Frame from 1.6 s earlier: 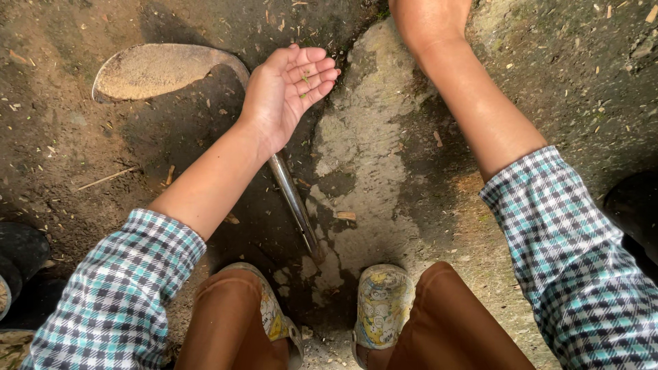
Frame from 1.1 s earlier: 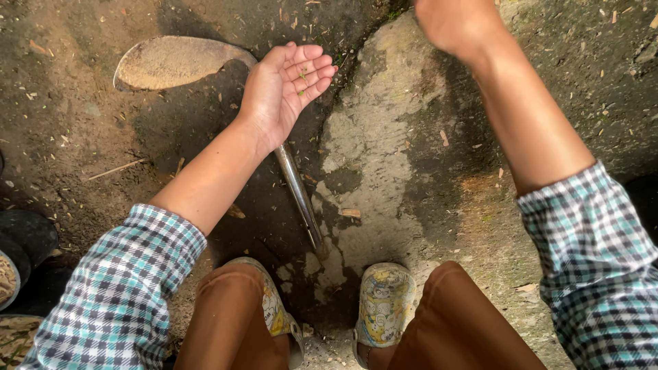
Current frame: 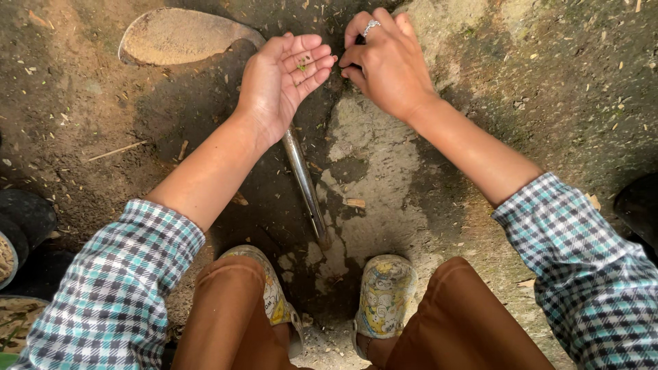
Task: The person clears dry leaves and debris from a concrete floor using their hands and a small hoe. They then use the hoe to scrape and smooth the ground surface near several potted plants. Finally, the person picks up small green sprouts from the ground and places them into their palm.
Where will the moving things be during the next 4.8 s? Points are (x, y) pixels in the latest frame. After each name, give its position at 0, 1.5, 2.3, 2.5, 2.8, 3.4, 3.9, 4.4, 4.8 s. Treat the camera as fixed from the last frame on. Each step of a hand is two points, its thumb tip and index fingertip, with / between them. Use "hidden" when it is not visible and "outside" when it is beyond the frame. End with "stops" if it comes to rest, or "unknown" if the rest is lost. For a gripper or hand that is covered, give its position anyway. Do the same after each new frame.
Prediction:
bunch of small green sprouts: (302, 66) (322, 51) (317, 45) (317, 40) (322, 29) (313, 44) (237, 24) outside outside
left hand: (287, 34)/(317, 42) (312, 17)/(341, 33) (308, 11)/(337, 25) (305, 7)/(336, 21) outside/(343, 3) (307, 6)/(330, 13) outside outside outside

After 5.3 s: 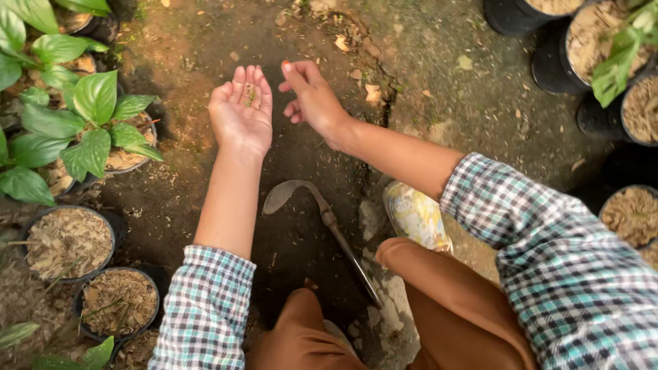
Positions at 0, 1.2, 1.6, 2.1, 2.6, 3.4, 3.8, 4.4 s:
bunch of small green sprouts: (251, 96) (364, 140) (366, 146) (365, 145) (368, 134) (371, 137) (373, 141) (378, 141)
left hand: (232, 83)/(244, 70) (350, 132)/(363, 125) (352, 139)/(365, 132) (351, 139)/(365, 130) (351, 131)/(366, 120) (356, 133)/(371, 123) (358, 136)/(374, 126) (362, 136)/(377, 128)
right hand: (290, 67)/(288, 75) (373, 70)/(373, 60) (372, 79)/(374, 72) (373, 81)/(375, 79) (371, 117)/(365, 114) (406, 87)/(397, 83) (411, 89)/(407, 88) (380, 126)/(378, 122)

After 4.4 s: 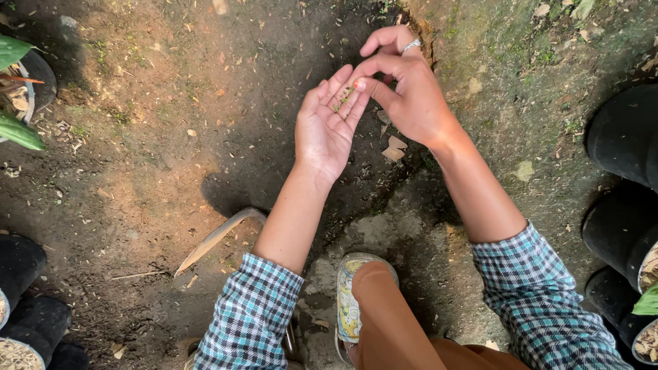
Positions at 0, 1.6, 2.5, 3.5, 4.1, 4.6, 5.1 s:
bunch of small green sprouts: (344, 98) (344, 101) (341, 104) (343, 102) (348, 103) (346, 111) (345, 109)
left hand: (323, 82)/(347, 70) (323, 92)/(348, 78) (321, 93)/(346, 77) (322, 91)/(348, 79) (330, 90)/(356, 78) (328, 98)/(352, 86) (325, 97)/(349, 84)

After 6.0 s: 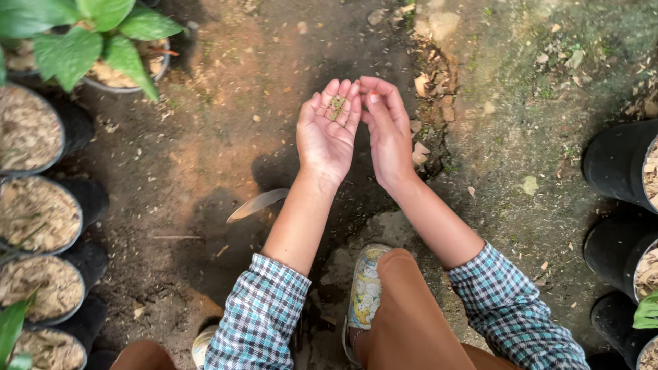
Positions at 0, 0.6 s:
bunch of small green sprouts: (336, 106) (189, 20)
left hand: (316, 93)/(335, 83) (162, 1)/(176, 7)
right hand: (373, 94)/(362, 83) outside

